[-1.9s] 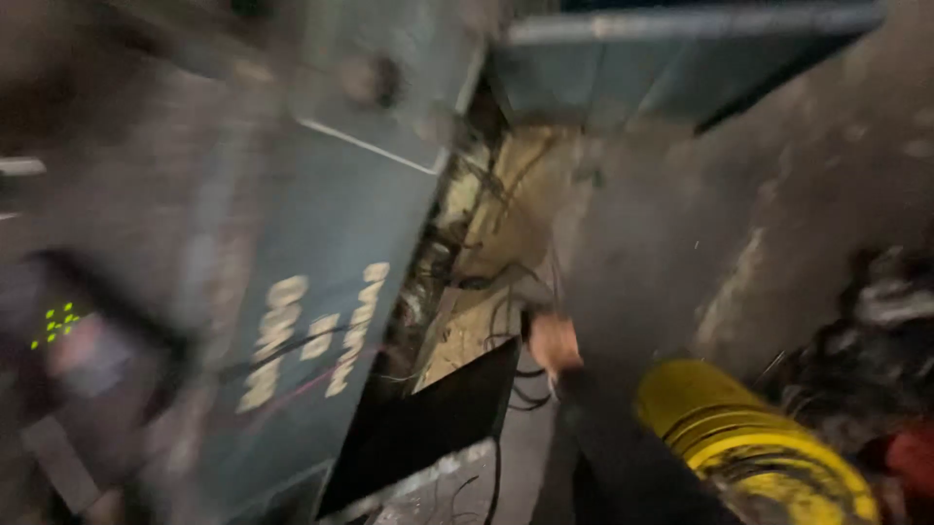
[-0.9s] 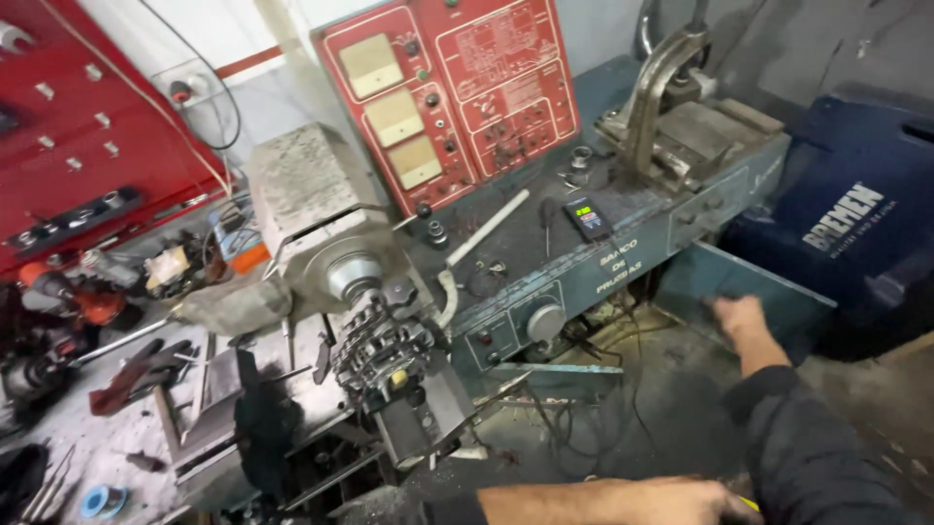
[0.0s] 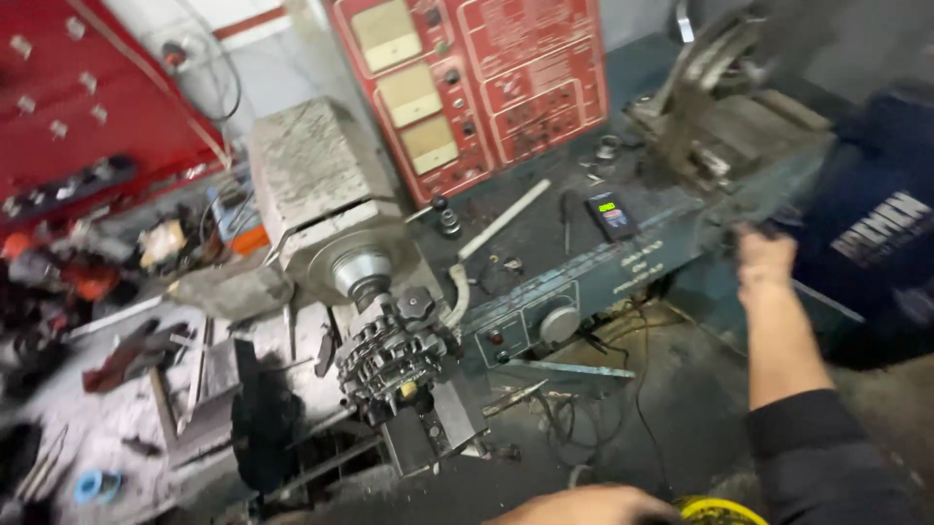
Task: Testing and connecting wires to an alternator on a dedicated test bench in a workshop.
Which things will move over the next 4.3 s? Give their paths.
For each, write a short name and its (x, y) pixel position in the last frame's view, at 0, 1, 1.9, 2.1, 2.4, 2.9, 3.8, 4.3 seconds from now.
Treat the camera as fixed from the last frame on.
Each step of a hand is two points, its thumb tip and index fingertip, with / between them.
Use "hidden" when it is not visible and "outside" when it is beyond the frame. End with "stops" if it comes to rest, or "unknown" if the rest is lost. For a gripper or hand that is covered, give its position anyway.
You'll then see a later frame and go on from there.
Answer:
small test lamp with thin wires: hidden (447, 491) (398, 444) (397, 438) (397, 434) (412, 456) (371, 437) (368, 438)
left hand: outside (469, 481)/(457, 463) (389, 453)/(378, 437) (385, 447)/(374, 432) (386, 441)/(373, 426) (361, 464)/(364, 456) (382, 442)/(373, 423) (377, 442)/(361, 424)
right hand: (733, 225)/(735, 224) (558, 366)/(563, 336) (414, 450)/(421, 430) (412, 444)/(422, 425) (415, 436)/(430, 421) (399, 449)/(430, 410) (519, 474)/(527, 457) (610, 523)/(616, 509)

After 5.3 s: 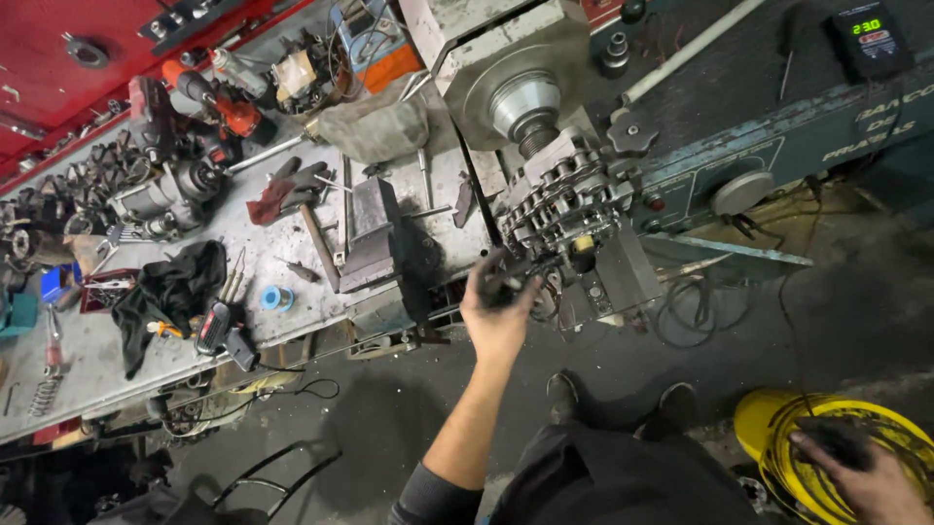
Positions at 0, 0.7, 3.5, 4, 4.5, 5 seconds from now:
small test lamp with thin wires: (522, 286) (536, 306) hidden hidden hidden (552, 317)
thin jumper wire with alligator clips: hidden hidden outside outside (895, 265) (715, 416)
left hand: (537, 281)/(505, 251) (502, 308)/(500, 303) unknown
right hand: (805, 455)/(802, 433) (766, 433)/(773, 429) outside outside (811, 186)/(811, 186) (680, 422)/(662, 388)

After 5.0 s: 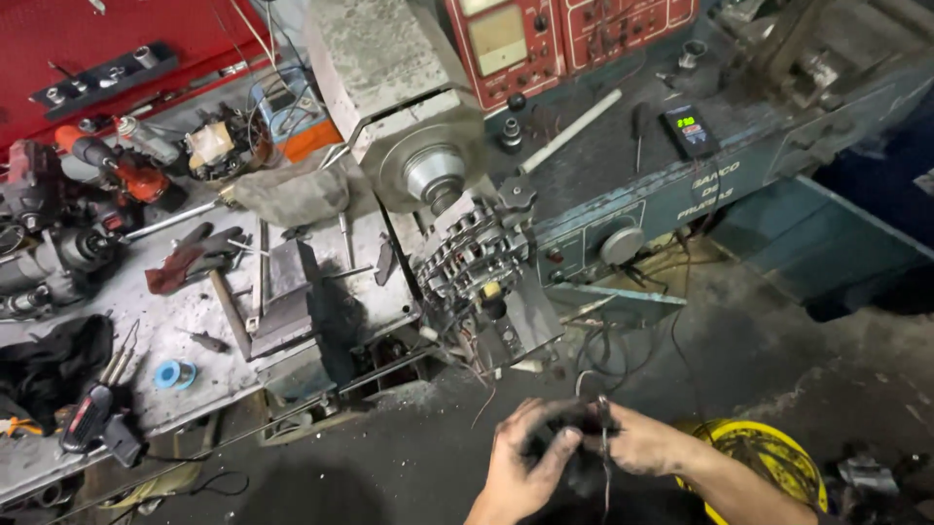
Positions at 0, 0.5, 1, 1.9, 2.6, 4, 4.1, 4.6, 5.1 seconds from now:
thin jumper wire with alligator clips: (604, 430) (609, 424) (671, 331) (713, 264) (706, 266) (829, 246) (820, 254) (696, 251) (526, 314)
left hand: (577, 432)/(577, 410) (611, 410)/(603, 384) (664, 321)/(656, 313) (693, 262)/(693, 270) (720, 259)/(714, 238) (715, 122)/(697, 96) (691, 92)/(660, 53) (634, 300)/(617, 279) (465, 349)/(454, 344)
right hand: (583, 445)/(566, 417) (621, 435)/(593, 413) (676, 362)/(667, 353) (722, 281)/(722, 272) (712, 304)/(696, 306) (822, 269)/(815, 265) (815, 282)/(809, 276) (696, 277)/(692, 266) (550, 318)/(538, 304)

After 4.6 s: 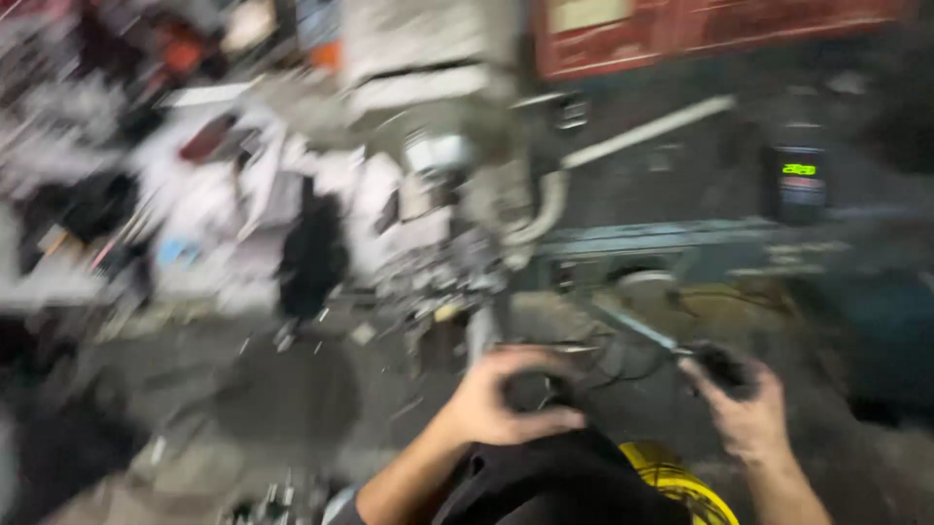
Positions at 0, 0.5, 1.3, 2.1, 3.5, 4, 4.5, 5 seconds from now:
small test lamp with thin wires: hidden (376, 354) (371, 371) (397, 375) hidden hidden hidden (390, 349)
thin jumper wire with alligator clips: (686, 354) (447, 365) (357, 376) (381, 374) (657, 168) stops
left hand: (557, 404)/(556, 369) (399, 353)/(394, 340) (394, 374)/(386, 351) (394, 378)/(390, 353) unknown
right hand: (681, 370)/(686, 355) (483, 365)/(480, 344) (425, 383)/(406, 352) (439, 376)/(441, 353) (741, 166)/(756, 158) (699, 173)/(716, 168) (736, 302)/(748, 299) outside

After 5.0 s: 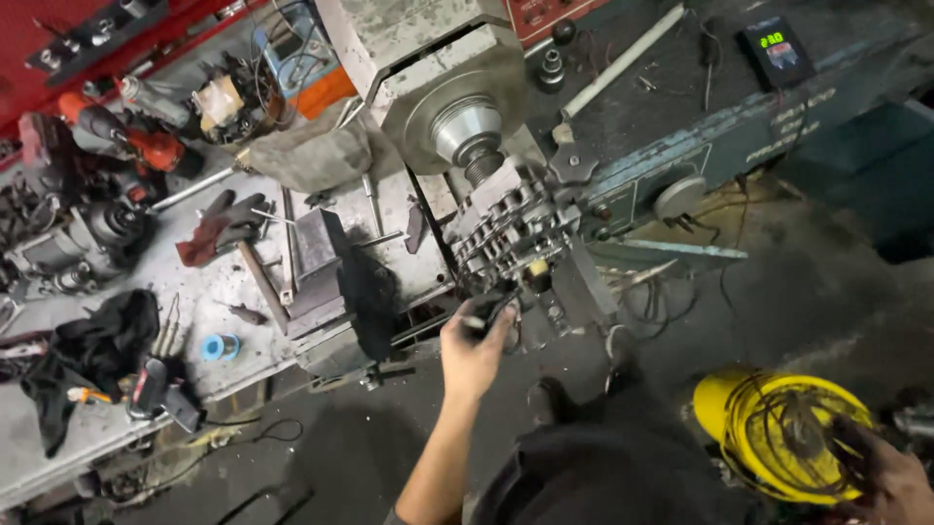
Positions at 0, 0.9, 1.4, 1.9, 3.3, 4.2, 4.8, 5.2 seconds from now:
small test lamp with thin wires: (496, 312) hidden hidden hidden (478, 321) (470, 313) stops
long red cable with metal clamp: hidden outside outside hidden (553, 307) (554, 311) (544, 311) (544, 310)
right hand: (848, 429)/(832, 426) outside outside outside (568, 318)/(577, 306) (562, 312)/(579, 306) (553, 313)/(579, 316) (553, 315)/(573, 313)

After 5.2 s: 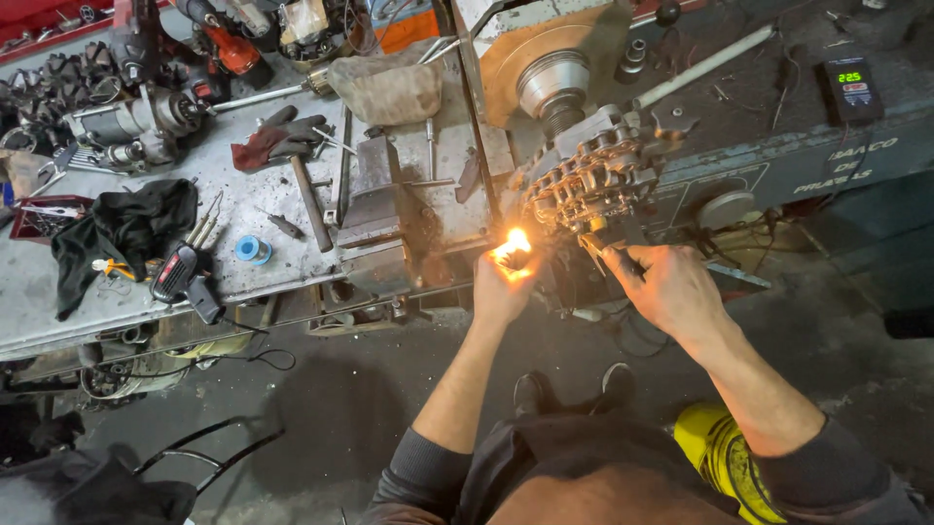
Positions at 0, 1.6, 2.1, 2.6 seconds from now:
long red cable with metal clamp: (597, 252) outside hidden hidden
right hand: (607, 256)/(623, 262) outside outside (776, 387)/(810, 385)

